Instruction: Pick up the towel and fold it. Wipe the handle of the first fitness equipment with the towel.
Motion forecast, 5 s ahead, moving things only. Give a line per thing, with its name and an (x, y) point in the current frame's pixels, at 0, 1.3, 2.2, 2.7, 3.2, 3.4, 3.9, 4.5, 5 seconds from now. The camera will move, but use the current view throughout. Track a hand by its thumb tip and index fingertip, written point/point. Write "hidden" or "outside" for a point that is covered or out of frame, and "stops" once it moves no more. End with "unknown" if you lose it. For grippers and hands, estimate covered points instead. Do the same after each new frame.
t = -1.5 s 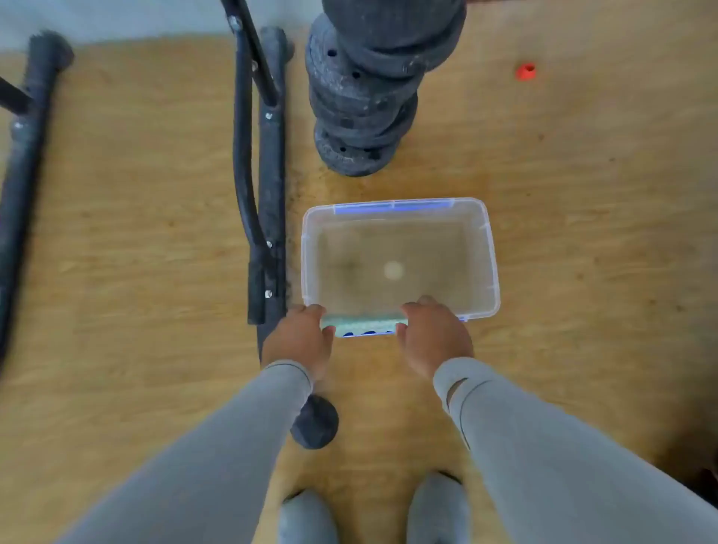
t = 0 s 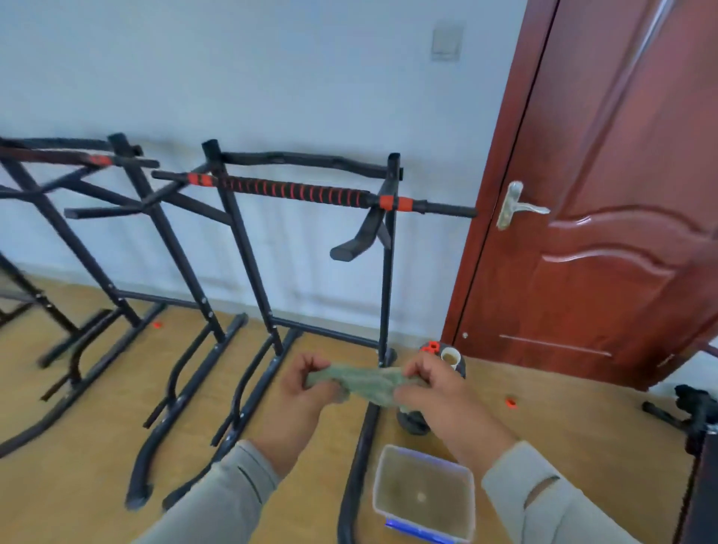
green striped towel: (367, 384) (337, 188) (358, 153) (399, 151) (466, 175) (432, 206) (432, 204) stops
left hand: (343, 392)/(331, 372) (313, 154)/(316, 138) (363, 132)/(365, 130) (387, 139)/(400, 136) (411, 206)/(415, 195) (415, 203)/(415, 199) stops
right hand: (393, 395)/(402, 387) (365, 180)/(357, 180) (361, 139)/(367, 142) (406, 148)/(413, 150) (463, 188)/(467, 176) (426, 218)/(440, 201) (435, 209)/(440, 203) (429, 211)/(425, 211) (429, 208)/(424, 213)

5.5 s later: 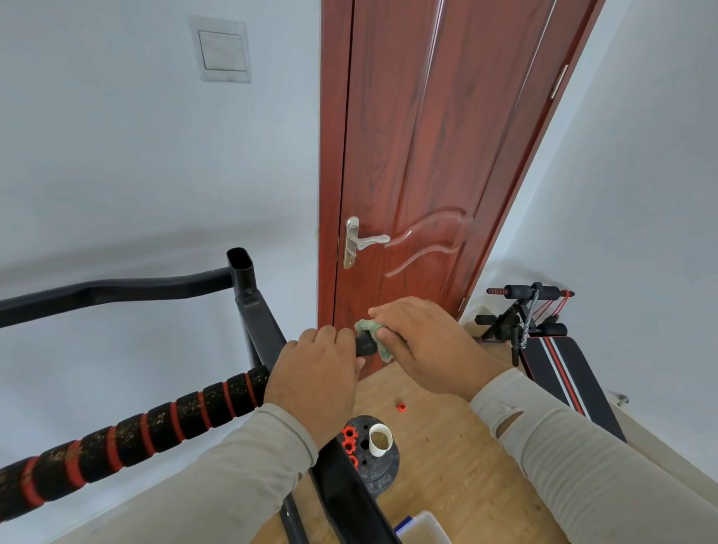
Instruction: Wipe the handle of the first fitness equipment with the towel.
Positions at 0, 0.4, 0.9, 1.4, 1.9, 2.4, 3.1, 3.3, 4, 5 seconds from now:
green striped towel: (374, 334) (406, 319) (371, 335) (408, 316) (393, 321) (395, 344) (397, 381) (453, 316) (389, 317) (390, 317)
left hand: (364, 348)/(349, 336) (363, 348)/(349, 337) (363, 351)/(348, 342) (364, 350)/(350, 339) (365, 350)/(350, 339) (362, 360)/(348, 352) (366, 352)/(352, 347) (365, 358)/(350, 349) (367, 348)/(355, 339) (361, 352)/(346, 344)
right hand: (381, 326)/(380, 336) (411, 312)/(417, 327) (370, 319)/(371, 335) (409, 302)/(415, 322) (399, 316)/(406, 331) (363, 330)/(360, 341) (416, 364)/(403, 374) (476, 306)/(459, 318) (407, 330)/(399, 325) (403, 333)/(397, 332)

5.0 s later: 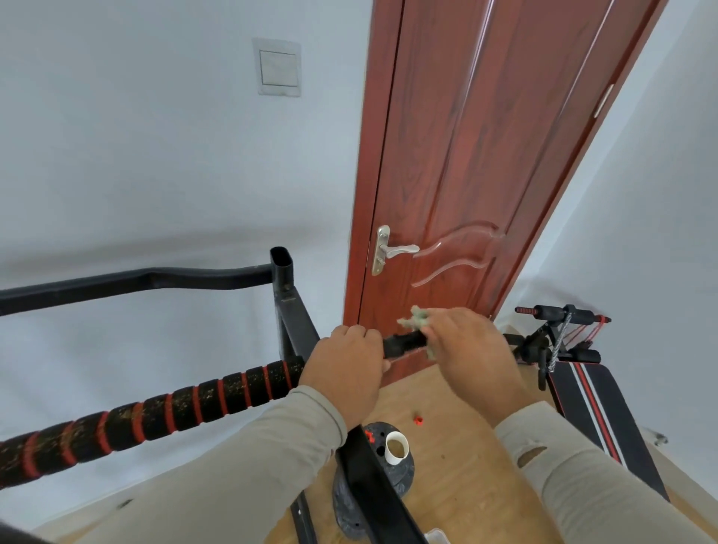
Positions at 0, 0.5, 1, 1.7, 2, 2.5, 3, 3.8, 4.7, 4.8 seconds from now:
green striped towel: (417, 322) (406, 326) (310, 342) (230, 378) (249, 368) (277, 352) (205, 373) (251, 365) hidden hidden
left hand: (389, 351)/(374, 343) (381, 366)/(371, 306) (16, 503)/outside (71, 458)/(46, 447) (63, 458)/(48, 442) stops
right hand: (430, 338)/(423, 337) (420, 306)/(412, 321) (324, 307)/(321, 336) (223, 387)/(231, 390) (153, 411)/(148, 418) (298, 384)/(281, 375) (236, 397)/(201, 396) (280, 396)/(253, 382) (193, 405)/(177, 414) (89, 440)/(96, 434)

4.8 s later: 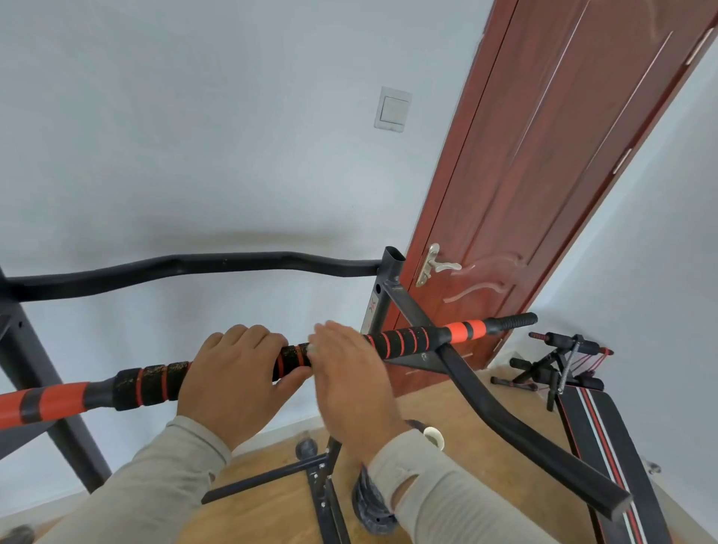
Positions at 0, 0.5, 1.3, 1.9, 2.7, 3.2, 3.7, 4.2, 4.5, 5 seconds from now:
green striped towel: hidden hidden hidden (417, 317) (380, 306) (351, 347) (340, 335) (217, 368) (328, 338) (316, 345)
left hand: (308, 364)/(278, 357) (306, 366)/(275, 357) (306, 365)/(276, 356) (305, 367)/(274, 359) (307, 371)/(282, 356) (245, 382)/(224, 335) (175, 400)/(151, 380) stops
right hand: (319, 356)/(312, 356) (397, 349)/(387, 346) (384, 349)/(376, 347) (428, 341)/(419, 341) (393, 285)/(371, 296) (339, 359)/(341, 330) (343, 333)/(341, 335) (233, 382)/(223, 348) (347, 360)/(335, 336) (304, 364)/(290, 353)

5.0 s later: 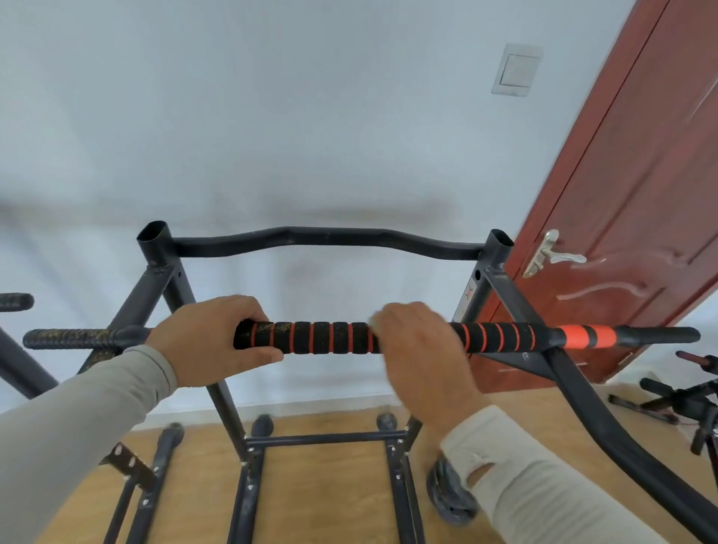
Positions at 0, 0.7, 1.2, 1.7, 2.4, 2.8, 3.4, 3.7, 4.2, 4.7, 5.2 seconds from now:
green striped towel: (406, 325) (388, 332) (379, 324) (371, 316) (286, 323) (277, 321) (262, 318) (254, 316) (367, 297) (317, 328) hidden
left hand: (279, 352)/(262, 331) (272, 351)/(264, 319) (233, 347)/(219, 337) (234, 349)/(220, 336) (232, 348)/(217, 337) (232, 346)/(217, 335) (233, 347)/(221, 335) (225, 341)/(207, 342) (232, 347)/(219, 335) stops
right hand: (392, 341)/(379, 328) (386, 343)/(391, 322) (325, 318)/(323, 331) (388, 338)/(377, 319) (309, 348)/(289, 315) (270, 333)/(258, 339) (361, 337)/(345, 340) (217, 353)/(213, 332) (366, 293)/(368, 284) (306, 332)/(324, 306) (300, 325)/(298, 319)

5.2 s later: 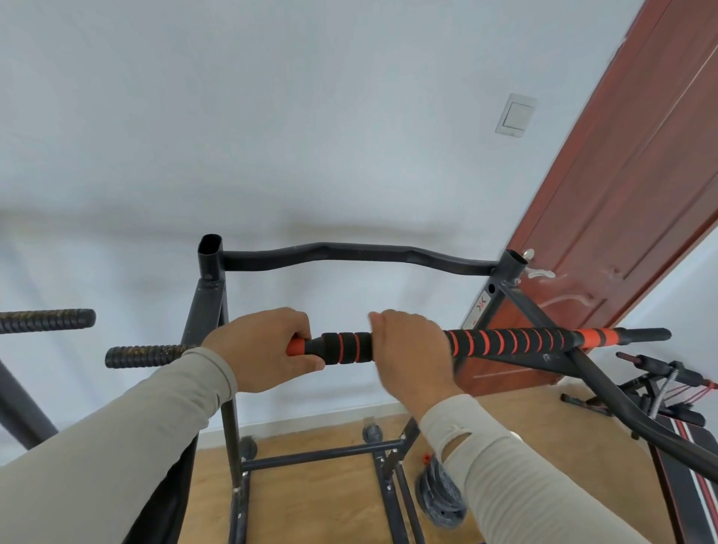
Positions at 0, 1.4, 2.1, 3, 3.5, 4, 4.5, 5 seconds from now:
green striped towel: hidden (465, 302) (408, 336) (363, 350) (331, 340) (400, 328) (382, 321) (403, 339)
right hand: (380, 335)/(375, 330) (453, 283)/(448, 268) (388, 304)/(389, 301) (360, 347)/(370, 338) (315, 339)/(336, 343) (401, 308)/(432, 342) (403, 321)/(399, 327) (394, 314)/(395, 313)

